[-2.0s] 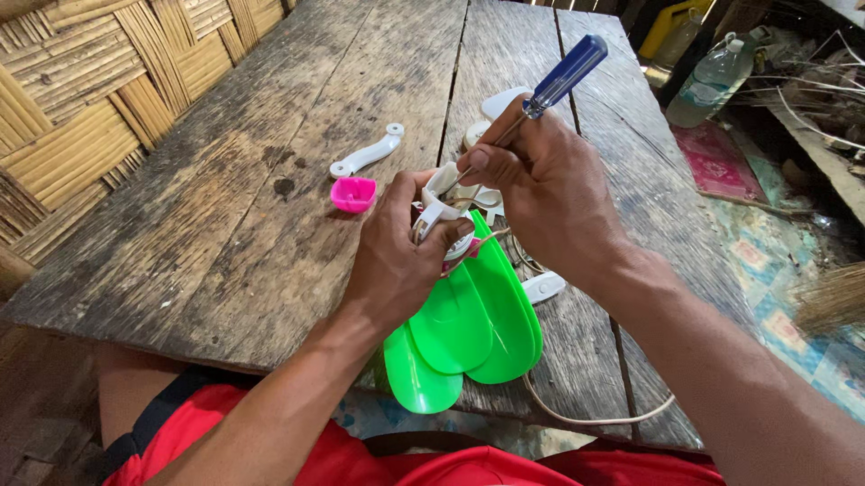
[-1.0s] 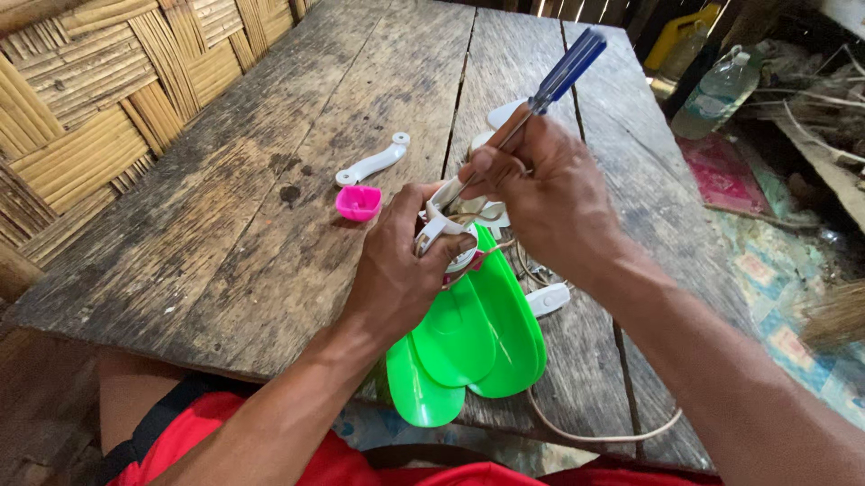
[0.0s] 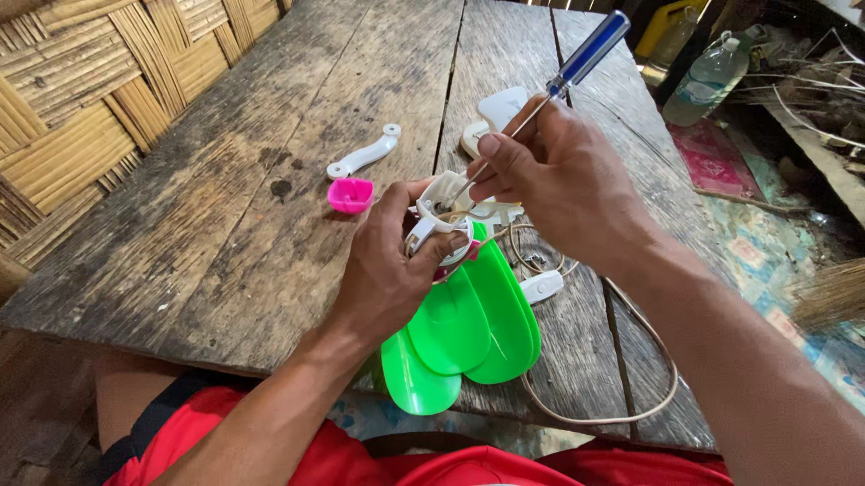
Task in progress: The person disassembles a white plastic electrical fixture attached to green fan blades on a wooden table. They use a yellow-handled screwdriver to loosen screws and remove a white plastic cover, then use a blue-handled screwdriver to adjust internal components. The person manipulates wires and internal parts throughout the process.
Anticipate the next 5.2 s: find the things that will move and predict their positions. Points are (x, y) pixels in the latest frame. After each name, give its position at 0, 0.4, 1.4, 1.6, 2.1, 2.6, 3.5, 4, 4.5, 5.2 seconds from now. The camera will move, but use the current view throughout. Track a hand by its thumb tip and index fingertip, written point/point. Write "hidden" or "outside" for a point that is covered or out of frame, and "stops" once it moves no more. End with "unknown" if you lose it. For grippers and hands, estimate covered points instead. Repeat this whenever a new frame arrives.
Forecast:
blue-handled screwdriver: (557, 86) (545, 95) (550, 101) (553, 101) (550, 98) (550, 104) (526, 120) (603, 64) (567, 63) (548, 92)
left hand: (459, 233)/(436, 189) (461, 237)/(436, 191) (463, 234)/(432, 189) (464, 230)/(435, 186) (461, 235)/(434, 191) (463, 237)/(438, 192) (454, 235)/(433, 189) (442, 225)/(424, 181) (465, 219)/(433, 172) (482, 215)/(454, 174)
right hand: (487, 139)/(496, 155) (481, 147)/(492, 160) (484, 147)/(493, 159) (485, 145)/(494, 163) (481, 146)/(493, 162) (480, 148)/(495, 165) (456, 171)/(478, 178) (510, 126)/(523, 121) (509, 114)/(508, 108) (497, 142)/(495, 134)

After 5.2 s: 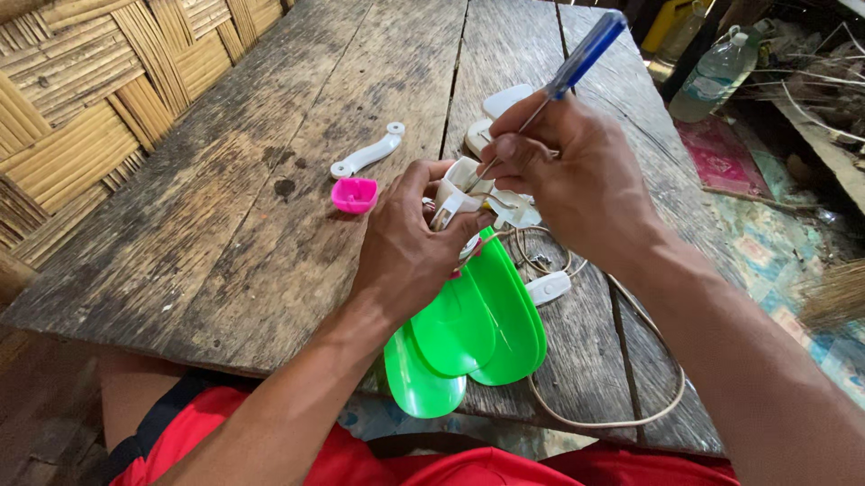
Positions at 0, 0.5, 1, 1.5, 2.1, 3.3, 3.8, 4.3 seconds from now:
blue-handled screwdriver: (556, 90) (544, 118) (561, 112) (557, 131) (549, 151) (550, 124) (563, 103) (557, 106)
white fan motor housing with green blades: (464, 240) (456, 237) (456, 237) (450, 237) (445, 240) stops
left hand: (488, 217)/(460, 174) (467, 211)/(458, 170) (469, 213)/(443, 174) (459, 209)/(452, 171) (458, 224)/(452, 176) (457, 225)/(459, 172) (450, 228)/(454, 176) (446, 232)/(450, 176)
right hand: (503, 142)/(501, 134) (490, 157)/(487, 158) (498, 152)/(497, 153) (499, 162)/(488, 169) (495, 180)/(493, 183) (477, 160)/(495, 163) (483, 162)/(492, 157) (483, 156)/(489, 154)

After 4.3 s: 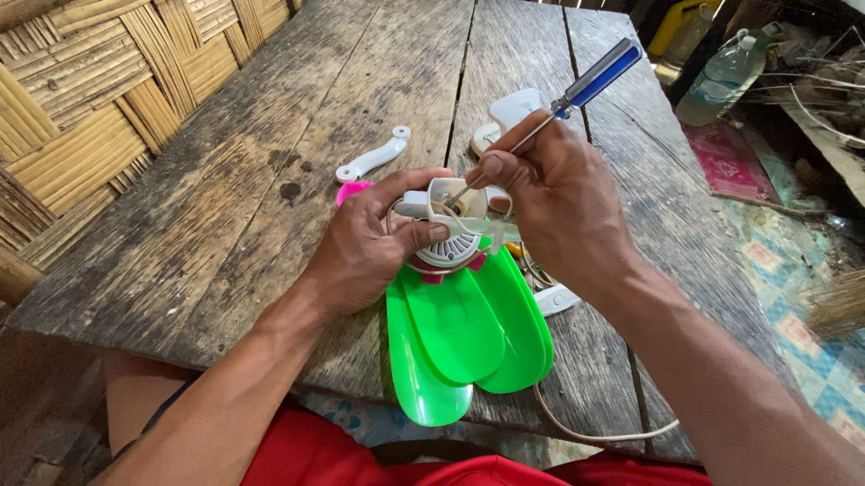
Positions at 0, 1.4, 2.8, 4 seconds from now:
blue-handled screwdriver: (560, 109) (561, 118) (621, 94) (586, 188)
white fan motor housing with green blades: (447, 247) (451, 250) (460, 249) (458, 188)
left hand: (447, 234)/(452, 178) (454, 236)/(458, 192) (463, 229)/(458, 185) (463, 163)/(430, 133)
right hand: (484, 158)/(491, 157) (479, 175)/(495, 174) (528, 134)/(523, 151) (568, 222)/(575, 248)

